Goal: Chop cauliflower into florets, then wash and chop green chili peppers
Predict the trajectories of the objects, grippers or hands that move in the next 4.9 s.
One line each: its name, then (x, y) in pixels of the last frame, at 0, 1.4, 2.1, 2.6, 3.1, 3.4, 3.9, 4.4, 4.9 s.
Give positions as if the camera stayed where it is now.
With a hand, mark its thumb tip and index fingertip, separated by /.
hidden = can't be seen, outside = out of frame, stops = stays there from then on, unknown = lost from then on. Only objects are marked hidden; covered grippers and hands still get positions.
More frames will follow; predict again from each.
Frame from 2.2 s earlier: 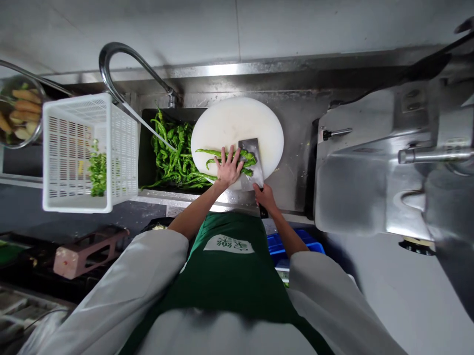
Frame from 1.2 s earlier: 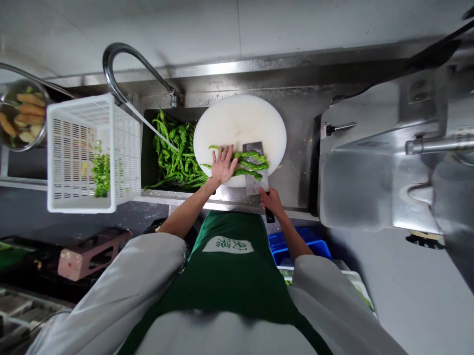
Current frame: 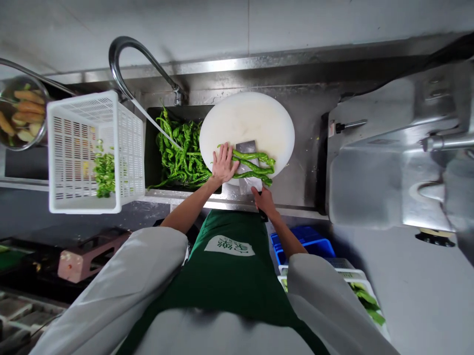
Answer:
steel cleaver with black handle: (250, 173) (229, 159) (251, 148) (292, 147) (290, 145) (277, 141) (271, 146) (266, 143) (260, 140)
bunch of green chili peppers: hidden (241, 160) (240, 152) (247, 158) (254, 147) (252, 153) (245, 150) (243, 152) (240, 150)
right hand: (252, 188)/(253, 194) (225, 176)/(229, 180) (253, 168)/(260, 167) (294, 172)/(298, 171) (290, 172)/(291, 171) (284, 167)/(285, 166) (276, 171)/(277, 172) (274, 163)/(275, 166) (270, 162)/(272, 165)

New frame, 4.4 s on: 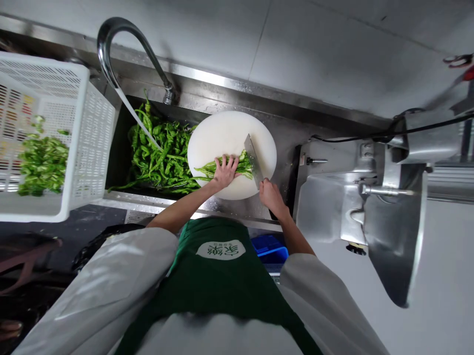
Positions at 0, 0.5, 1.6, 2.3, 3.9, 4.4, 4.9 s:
steel cleaver with black handle: (255, 164) (250, 160) (233, 161) (224, 159) (216, 159) (212, 161) (205, 163)
left hand: (240, 173)/(238, 157) (241, 174)/(234, 155) (231, 180)/(222, 157) (221, 181)/(209, 159) (201, 178)/(198, 169) (199, 183)/(201, 181) (200, 185)/(203, 184)
right hand: (260, 183)/(260, 185) (258, 182)/(257, 184) (240, 180)/(241, 182) (231, 182)/(233, 184) (222, 181)/(225, 183) (219, 181)/(222, 181) (215, 184)/(218, 185)

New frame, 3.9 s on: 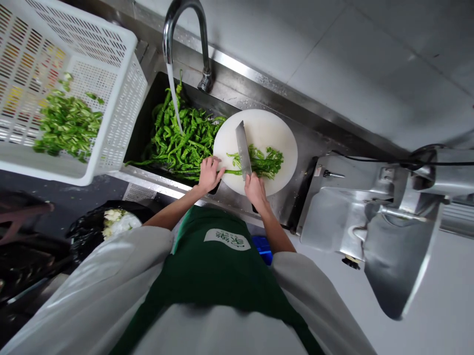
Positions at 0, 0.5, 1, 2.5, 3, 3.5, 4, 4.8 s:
steel cleaver with black handle: (244, 153) (239, 154) (233, 155) (282, 177) (272, 177) (204, 152) (90, 118) (291, 209)
bunch of green chili peppers: (256, 163) (257, 162) (257, 162) (262, 159) (267, 159) (190, 128) (20, 114) hidden
small clump of chopped green pepper: hidden hidden hidden hidden hidden (251, 149) (251, 149) (272, 152)
left hand: (227, 169)/(223, 160) (223, 173)/(224, 171) (223, 175)/(225, 175) (275, 180)/(270, 159) (283, 180)/(279, 163) (213, 149)/(200, 122) (16, 101)/(10, 96) (275, 160)/(278, 147)
right hand: (247, 176)/(248, 178) (244, 175)/(244, 176) (240, 177)/(241, 179) (276, 193)/(277, 200) (263, 194)/(263, 199) (199, 174)/(204, 180) (115, 142)/(118, 149) (282, 220)/(279, 228)

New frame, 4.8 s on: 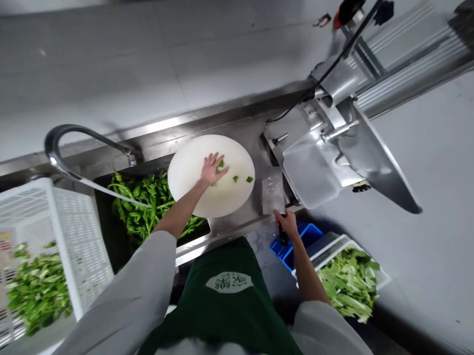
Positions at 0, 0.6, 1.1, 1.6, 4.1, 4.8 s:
steel cleaver with black handle: (274, 195) (261, 181) (190, 201) (154, 213) (212, 207) (212, 193)
small clump of chopped green pepper: (221, 167) (238, 179) (176, 190) outside hidden hidden
left hand: (228, 171)/(223, 159) (246, 183)/(238, 167) (187, 187)/(177, 179) (27, 265)/(7, 265) (168, 237)/(177, 226) (151, 208)/(143, 199)
right hand: (274, 211)/(279, 217) (263, 195)/(268, 201) (199, 215)/(202, 217) (172, 231)/(180, 232) (208, 232)/(221, 236) (214, 213)/(223, 218)

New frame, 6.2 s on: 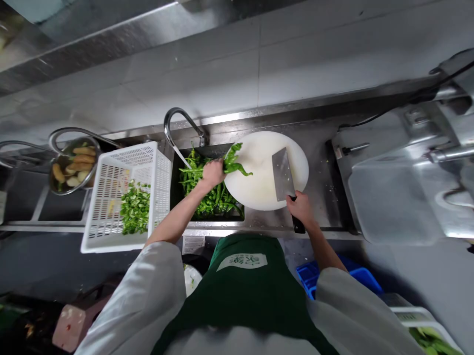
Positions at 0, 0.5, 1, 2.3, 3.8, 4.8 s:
steel cleaver with black handle: (284, 177) (301, 175) (301, 175) (306, 174) stops
handful of long green chili peppers: (228, 163) (262, 161) (256, 176) (255, 165) (280, 170) (280, 165)
left hand: (227, 170)/(223, 163) (268, 163)/(261, 153) (246, 180)/(250, 189) (258, 177)/(243, 163) (275, 174)/(280, 174) (281, 174)/(278, 170)
right hand: (287, 196)/(288, 200) (303, 195)/(303, 196) (304, 195)/(305, 197) (309, 194)/(309, 196) stops

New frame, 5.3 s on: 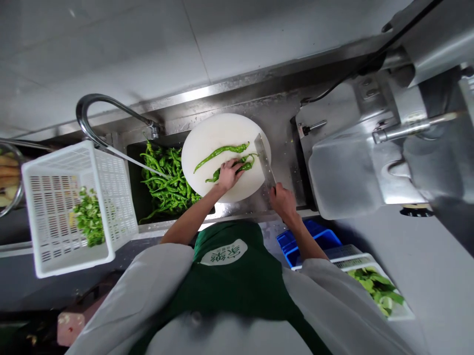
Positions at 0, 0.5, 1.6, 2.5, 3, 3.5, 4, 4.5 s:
steel cleaver with black handle: (266, 166) (261, 180) (255, 165) (303, 177) (283, 171) (290, 185) (264, 165) (249, 173)
handful of long green chili peppers: (231, 161) (230, 164) (229, 168) (223, 171) stops
green pepper stem ends: hidden hidden (258, 154) (257, 153) (218, 138) (252, 153) (174, 244) (131, 307)
left hand: (244, 170)/(244, 165) (242, 172)/(241, 170) (222, 155)/(222, 151) (263, 159)/(264, 150) (225, 137)/(227, 129) (263, 155)/(259, 151) (173, 239)/(175, 240) (135, 298)/(133, 302)
right hand: (273, 190)/(274, 190) (277, 204)/(279, 205) (269, 191)/(270, 189) (303, 203)/(303, 206) (288, 194)/(290, 196) (293, 209)/(294, 211) (273, 185)/(279, 184) (259, 190)/(265, 186)

